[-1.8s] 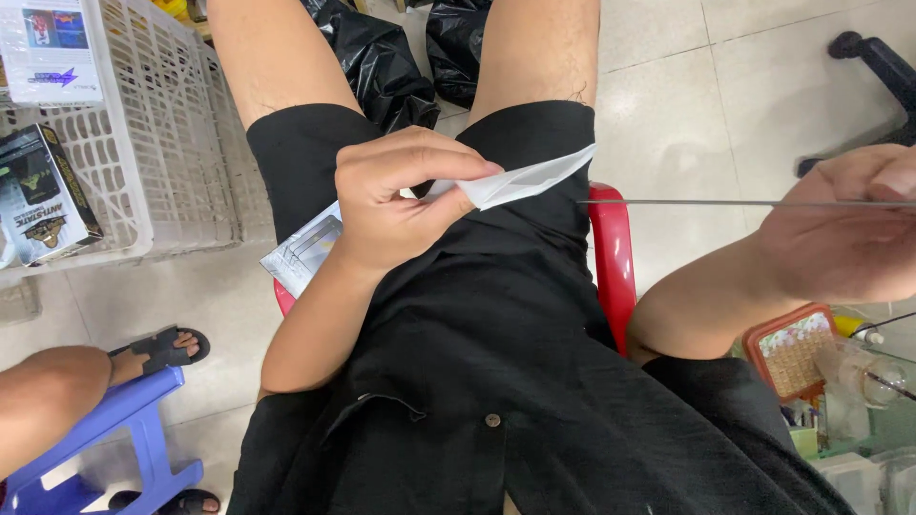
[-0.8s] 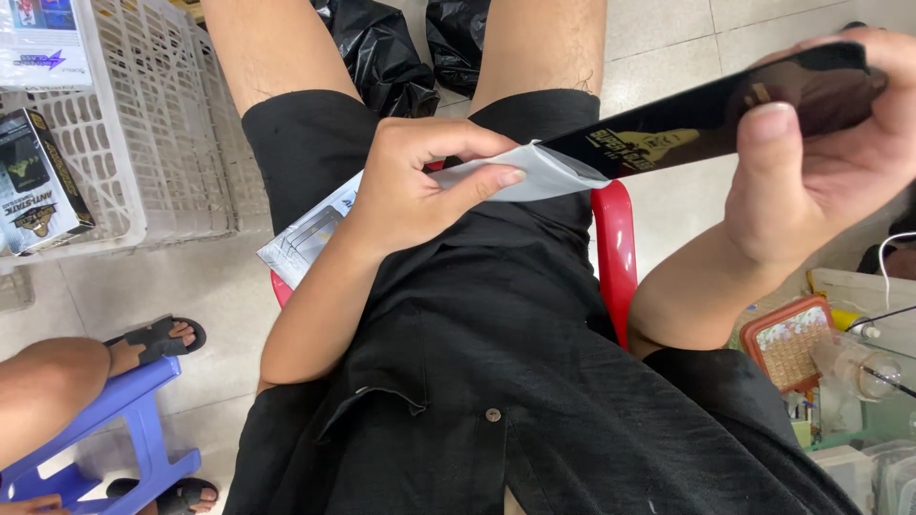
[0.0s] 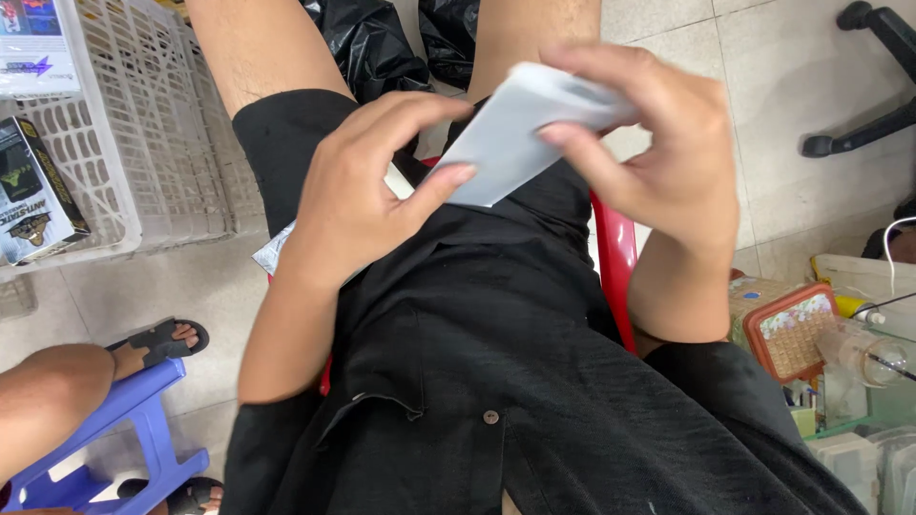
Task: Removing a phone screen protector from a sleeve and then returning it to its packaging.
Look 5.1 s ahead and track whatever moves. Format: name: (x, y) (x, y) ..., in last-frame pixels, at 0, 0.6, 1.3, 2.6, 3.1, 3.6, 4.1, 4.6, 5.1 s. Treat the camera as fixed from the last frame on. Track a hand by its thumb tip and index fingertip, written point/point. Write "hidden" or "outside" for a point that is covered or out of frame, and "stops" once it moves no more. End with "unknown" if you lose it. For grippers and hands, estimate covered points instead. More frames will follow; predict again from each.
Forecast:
translucent white sleeve: (522, 132) (506, 140) (559, 159) hidden hidden hidden hidden hidden hidden
anti-static box with handwritten 17 PROMAX label: (336, 215) (398, 194) (414, 197) (413, 210) (416, 204) (418, 205) (410, 204) (416, 191) (421, 110)
left hand: (475, 169)/(456, 115) (420, 227)/(385, 128) (450, 224)/(404, 164) (452, 243)/(415, 158) (456, 239)/(429, 176) (457, 240)/(440, 180) (452, 234)/(424, 174) (441, 229)/(423, 155) (452, 153)/(410, 47)
right hand: (547, 127)/(568, 67) (581, 144)/(612, 123) (631, 162)/(687, 141) (464, 236)/(455, 169) (463, 228)/(449, 174) (472, 193)/(463, 168) (462, 208)/(441, 174) (462, 220)/(435, 129) (481, 111)/(456, 86)

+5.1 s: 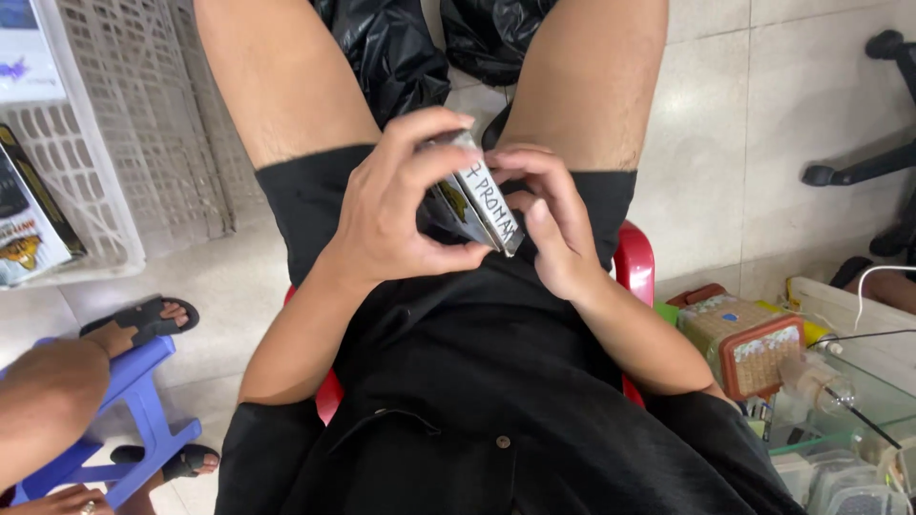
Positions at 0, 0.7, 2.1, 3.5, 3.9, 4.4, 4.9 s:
anti-static box with handwritten 17 PROMAX label: (465, 197) outside outside outside stops
left hand: (490, 236)/(467, 149) (510, 42)/(540, 40) outside (505, 26)/outside (503, 27)/outside (495, 22)/outside (494, 9)/outside
right hand: (530, 206)/(504, 163) (558, 79)/(517, 101) outside outside outside outside outside

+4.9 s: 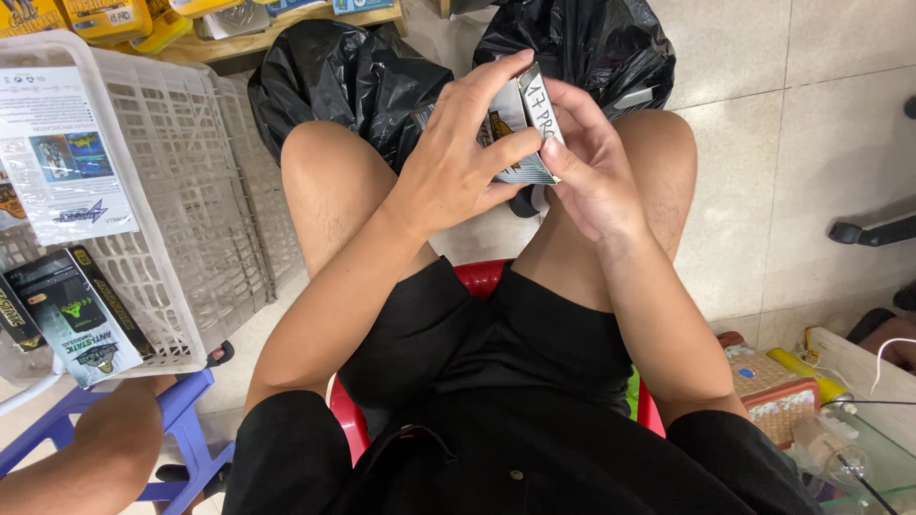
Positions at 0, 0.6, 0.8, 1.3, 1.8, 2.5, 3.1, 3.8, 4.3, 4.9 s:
anti-static box with handwritten 17 PROMAX label: (518, 129) (507, 114) (504, 87) (487, 60) outside outside outside outside outside outside
left hand: (530, 175)/(536, 132) (531, 152)/(532, 93) (507, 125)/(509, 66) (545, 140)/(560, 149) (495, 96)/(458, 43) (495, 94)/(468, 20) (497, 98)/(481, 29) (500, 101)/(486, 39) (500, 103)/(489, 44) (499, 107)/(488, 47)
right hand: (544, 142)/(540, 83) (551, 126)/(543, 101) (607, 124)/(568, 136) (574, 132)/(540, 135) outside outside outside outside outside outside

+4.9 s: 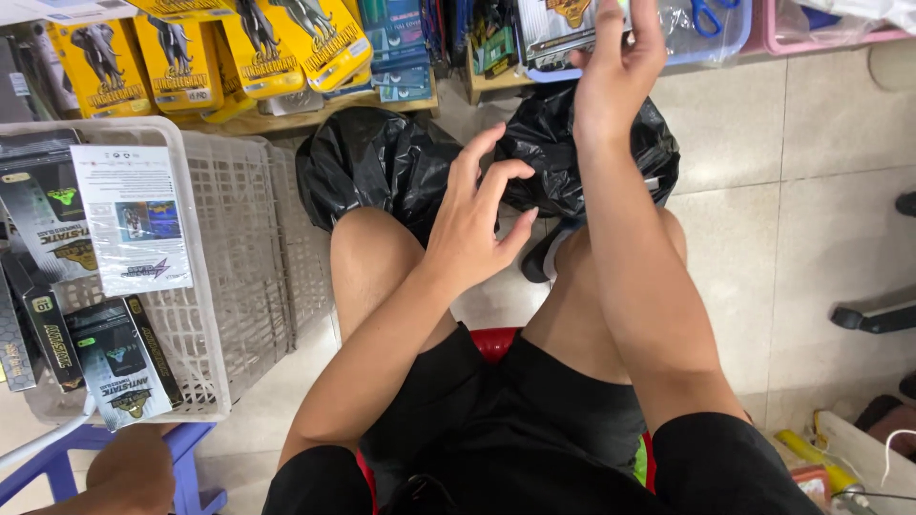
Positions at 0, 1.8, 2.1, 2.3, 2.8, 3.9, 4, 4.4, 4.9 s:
anti-static box with handwritten 17 PROMAX label: (561, 26) hidden outside outside (556, 138) (526, 402) (525, 403) (529, 403) (545, 404)
left hand: (530, 214)/(526, 171) (536, 209)/(530, 170) (534, 211)/(528, 170) (533, 210)/(526, 169) (519, 209)/(507, 141) (523, 401)/(511, 355) (528, 402)/(517, 376) (545, 419)/(542, 419) (549, 412)/(547, 424)

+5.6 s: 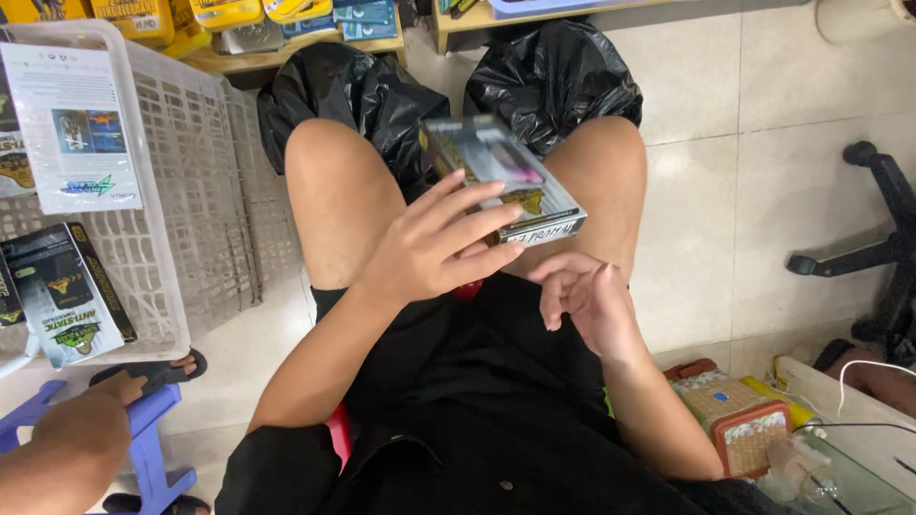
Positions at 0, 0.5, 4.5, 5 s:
anti-static box with handwritten 17 PROMAX label: (501, 179) (569, 31) hidden hidden
left hand: (495, 243)/(520, 241) (541, 165)/(539, 157) unknown
right hand: (615, 262)/(558, 275) (613, 118)/(571, 166) unknown

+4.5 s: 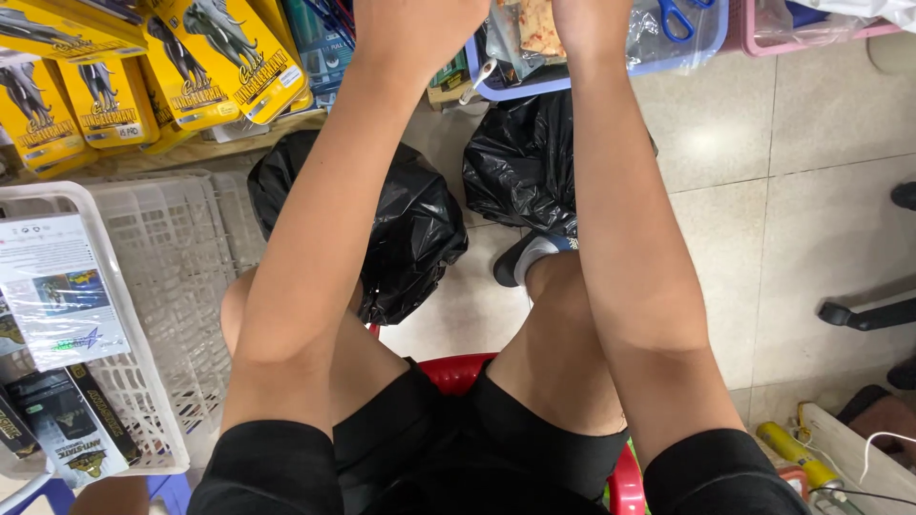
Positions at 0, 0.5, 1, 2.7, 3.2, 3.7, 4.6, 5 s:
anti-static box with flat silver packet: hidden hidden hidden outside (544, 514) outside outside outside

